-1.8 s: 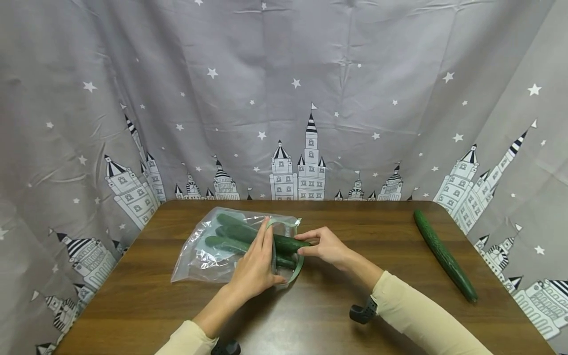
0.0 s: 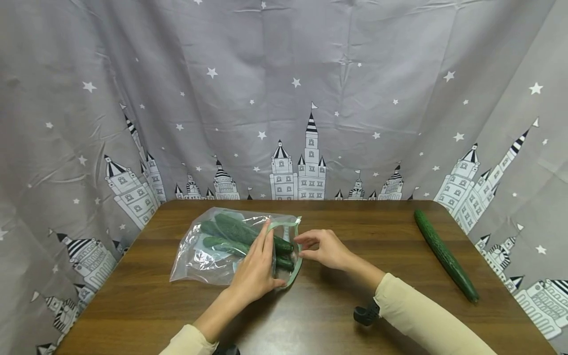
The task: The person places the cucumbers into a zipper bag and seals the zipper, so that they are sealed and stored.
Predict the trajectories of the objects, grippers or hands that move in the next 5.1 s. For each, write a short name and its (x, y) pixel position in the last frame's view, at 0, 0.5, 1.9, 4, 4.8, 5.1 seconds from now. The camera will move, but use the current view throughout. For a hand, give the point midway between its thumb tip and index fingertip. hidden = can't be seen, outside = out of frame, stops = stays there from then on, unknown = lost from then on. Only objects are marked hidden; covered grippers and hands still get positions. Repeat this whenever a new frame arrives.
long green cucumber: (444, 256) (444, 256) (444, 256) (445, 235) (412, 236) (391, 241)
right hand: (287, 247) (312, 244) (405, 246) (458, 254) (444, 249) (424, 251)

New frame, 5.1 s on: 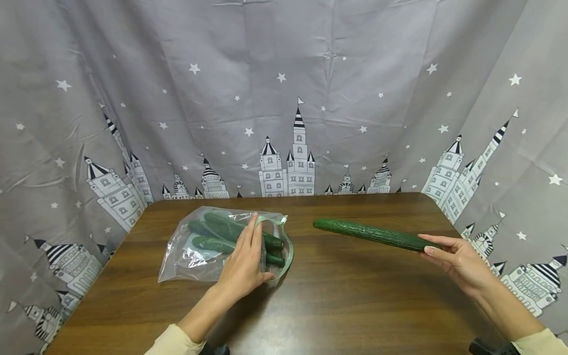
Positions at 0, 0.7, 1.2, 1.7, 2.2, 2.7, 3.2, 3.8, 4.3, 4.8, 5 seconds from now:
long green cucumber: (378, 235) (328, 253) (297, 246) (268, 242) (246, 245) (251, 260) (235, 259) (225, 255) stops
left hand: (258, 249) (258, 249) (259, 249) (260, 248) (259, 248) (259, 249) (258, 250) (260, 252) (275, 259) (285, 265) (287, 266)
right hand: (411, 243) (358, 250) (325, 243) (296, 238) (273, 243) (280, 260) (270, 258) (279, 248) (319, 236) (328, 233) (316, 231)

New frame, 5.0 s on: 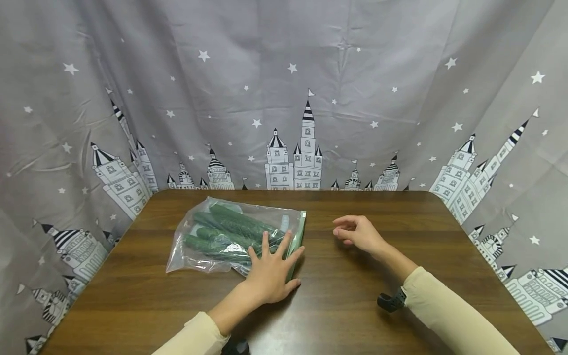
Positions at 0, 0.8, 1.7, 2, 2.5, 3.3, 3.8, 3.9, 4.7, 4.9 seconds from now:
left hand: (292, 261) (278, 249) (278, 193) (279, 194) (276, 198) (275, 204) stops
right hand: (322, 227) (287, 230) (287, 224) (287, 221) (288, 218) (288, 208) (287, 204) (287, 205) stops

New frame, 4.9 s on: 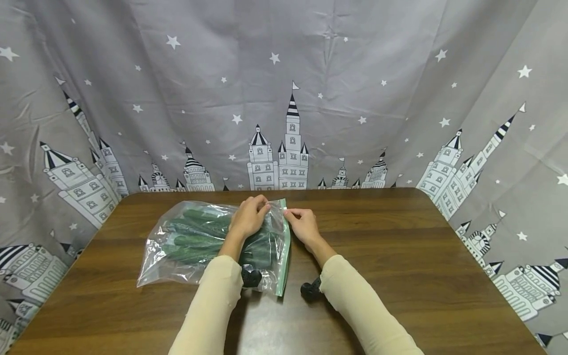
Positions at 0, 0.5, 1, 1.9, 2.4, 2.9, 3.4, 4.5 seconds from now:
right hand: (273, 211) (272, 212) (272, 213) (271, 217) (271, 219) (271, 219) (270, 219) (271, 225)

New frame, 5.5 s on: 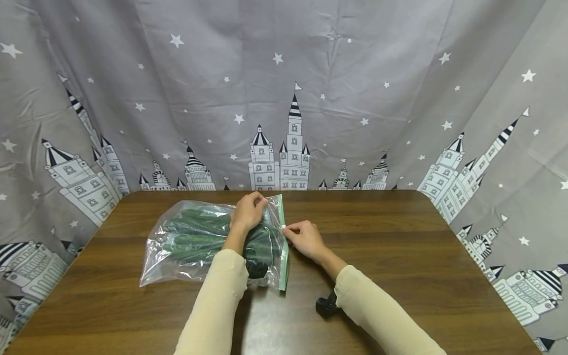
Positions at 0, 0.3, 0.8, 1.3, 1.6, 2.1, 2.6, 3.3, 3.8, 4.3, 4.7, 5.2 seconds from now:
right hand: (272, 230) (272, 231) (272, 234) (273, 237) (272, 239) (272, 242) (272, 245) (273, 250) (272, 253) (273, 260) stops

